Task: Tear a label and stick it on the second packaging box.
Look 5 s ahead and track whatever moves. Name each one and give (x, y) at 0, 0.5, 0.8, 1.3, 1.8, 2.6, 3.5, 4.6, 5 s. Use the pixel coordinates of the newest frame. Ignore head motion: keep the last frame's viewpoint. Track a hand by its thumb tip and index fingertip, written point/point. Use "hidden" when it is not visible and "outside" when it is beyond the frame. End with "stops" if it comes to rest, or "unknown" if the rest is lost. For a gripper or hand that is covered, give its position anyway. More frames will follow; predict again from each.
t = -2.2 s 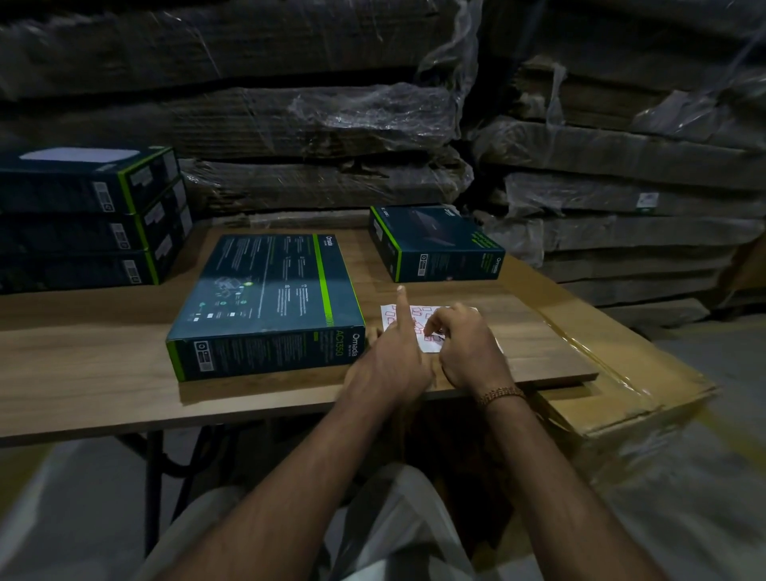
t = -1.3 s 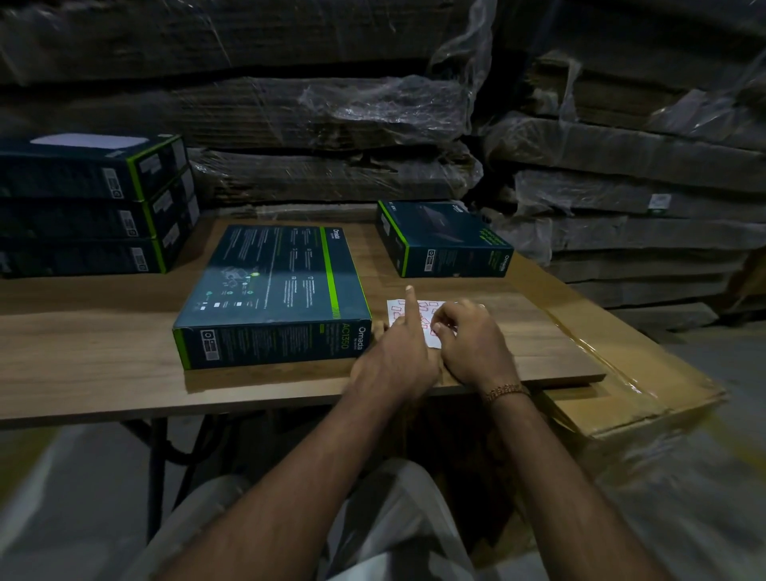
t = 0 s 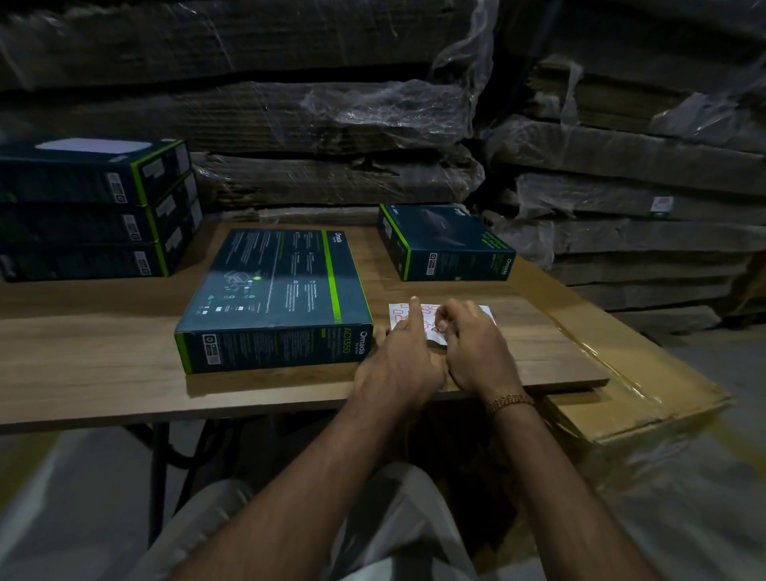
small red-bordered label: hidden hidden hidden hidden (434, 311) (271, 328) hidden hidden hidden
left hand: (428, 354)/(412, 293) (428, 355)/(412, 295) (428, 357)/(414, 294) (420, 341)/(446, 299) (259, 302)/(267, 291) (228, 305)/(237, 305) (264, 328)/(247, 295) stops
right hand: (442, 318)/(438, 320) (449, 320)/(441, 321) (448, 314)/(444, 318) (457, 327)/(452, 316) (437, 313)/(439, 309) (271, 316)/(274, 316) (268, 321)/(272, 310) (267, 316)/(270, 305) (264, 316)/(265, 306)

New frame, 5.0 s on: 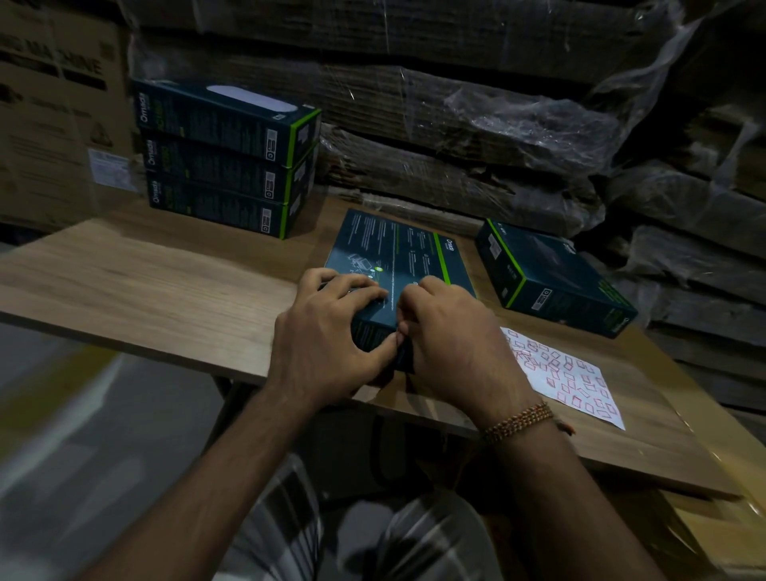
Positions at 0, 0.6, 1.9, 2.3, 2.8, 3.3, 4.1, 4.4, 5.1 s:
right hand: (398, 316)/(399, 304) (406, 314)/(403, 309) (406, 324)/(412, 310) (408, 330)/(415, 314) (412, 339)/(414, 318) (415, 338)/(415, 318) (404, 333)/(414, 318) (408, 336)/(413, 317) (404, 331)/(413, 317)

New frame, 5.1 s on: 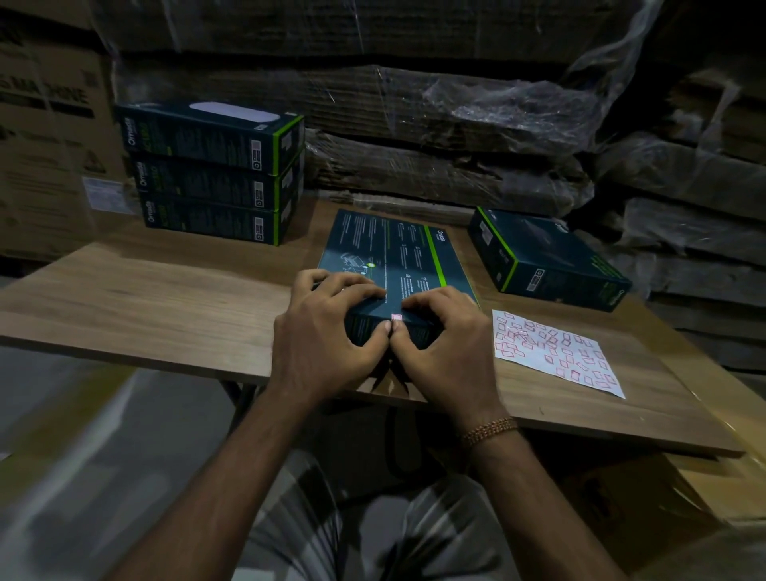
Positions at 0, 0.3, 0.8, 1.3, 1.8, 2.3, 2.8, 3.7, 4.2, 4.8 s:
small red-bordered label: (396, 317) (396, 317) (397, 318) (397, 318) (396, 317) (397, 319) (397, 319) (411, 324) stops
left hand: (388, 321)/(379, 286) (393, 321)/(381, 287) (388, 330)/(384, 291) (391, 327)/(389, 308) (389, 321)/(382, 302) (387, 323)/(376, 288) (389, 323)/(377, 285) (384, 332)/(388, 308) (388, 327)/(386, 304) (386, 328)/(382, 305)
right hand: (398, 321)/(405, 307) (403, 321)/(407, 307) (413, 330)/(408, 300) (409, 329)/(406, 314) (405, 321)/(407, 313) (402, 322)/(406, 313) (402, 321)/(407, 313) (417, 327)/(408, 314) (416, 327)/(407, 311) (408, 327)/(406, 312)

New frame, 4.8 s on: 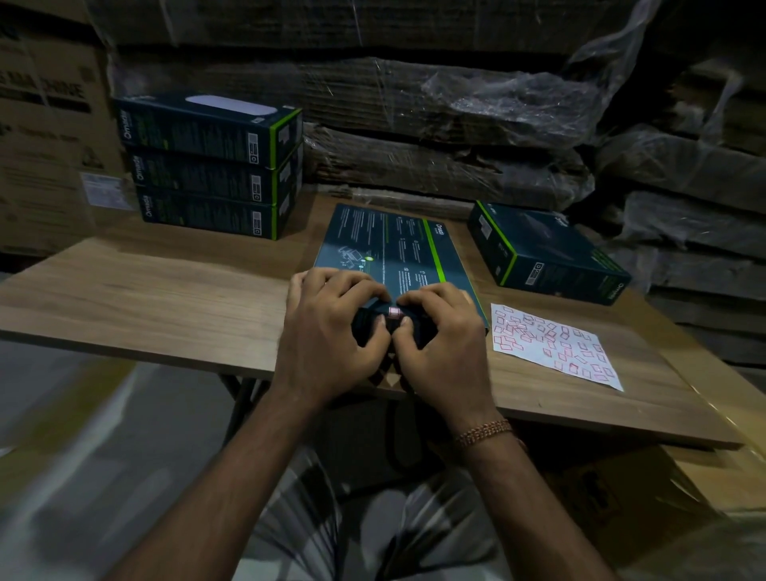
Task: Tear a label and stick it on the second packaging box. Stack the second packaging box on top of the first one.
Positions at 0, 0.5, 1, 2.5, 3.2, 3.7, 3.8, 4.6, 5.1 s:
dark teal Omada box: (388, 274) (388, 274) (399, 270) (411, 293) (410, 284) (468, 194) (470, 203) (519, 203) (577, 201)
left hand: (383, 321)/(380, 299) (379, 322)/(380, 298) (377, 327)/(382, 292) (322, 284)/(340, 261) (271, 243)/(316, 257) (406, 277)/(453, 335) (422, 273)/(488, 308) (476, 199)/(458, 203) (537, 182)/(520, 187)
right hand: (405, 320)/(403, 305) (412, 323)/(405, 304) (395, 345)/(416, 291) (383, 395)/(443, 316) (420, 347)/(465, 298) (488, 218)/(514, 230) (505, 219)/(519, 233) (634, 180)/(707, 177) (638, 231)/(643, 228)

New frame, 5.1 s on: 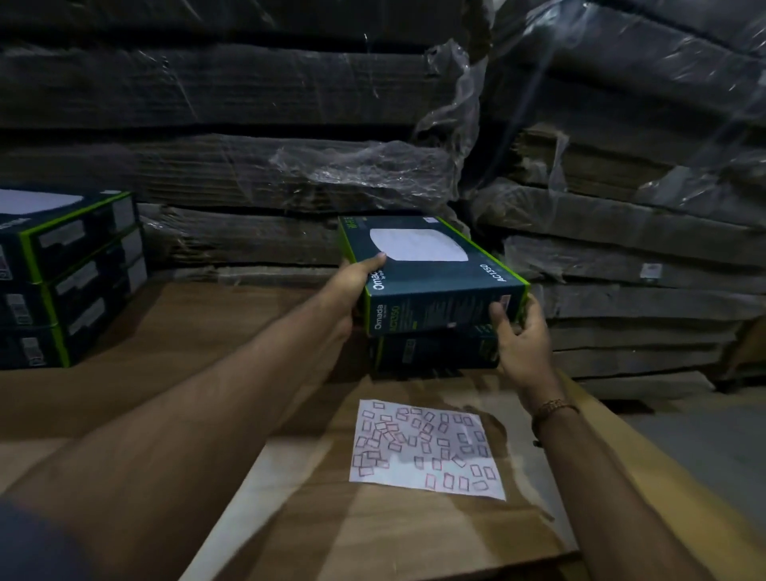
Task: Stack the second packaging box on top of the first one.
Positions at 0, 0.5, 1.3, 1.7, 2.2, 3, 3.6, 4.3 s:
dark teal Omada box: (431, 273) (434, 293) stops
left hand: (385, 258)/(375, 262) (386, 266)/(386, 274) (414, 332)/(396, 305) (413, 329)/(397, 302) (409, 328)/(393, 302) (411, 328)/(394, 301) (417, 359)/(392, 312) (413, 371)/(389, 317)
right hand: (491, 300)/(499, 293) (489, 324)/(496, 314) (482, 333)/(496, 317) (483, 332)/(497, 319) (480, 335)/(496, 320) (480, 337)/(494, 319) (477, 372)/(492, 342) (476, 371)/(493, 345)

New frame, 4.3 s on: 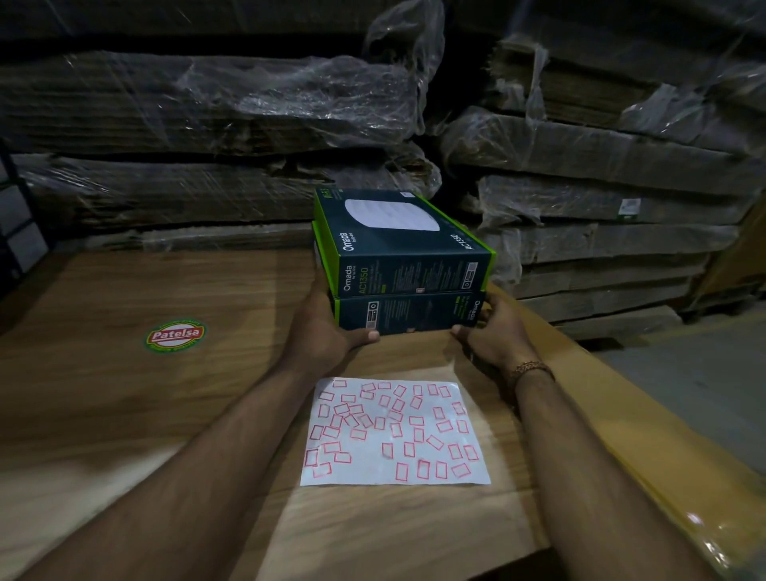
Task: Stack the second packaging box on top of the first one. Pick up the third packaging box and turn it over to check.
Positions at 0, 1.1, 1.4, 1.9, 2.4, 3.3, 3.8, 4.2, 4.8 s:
dark teal Omada box: outside outside outside outside (12, 240) (226, 352) (240, 346) (240, 337) (192, 354)
left hand: (379, 336)/(347, 275) outside outside outside outside outside unknown
right hand: (452, 329)/(470, 298) (8, 379)/(100, 313) outside outside outside outside/(2, 540) unknown

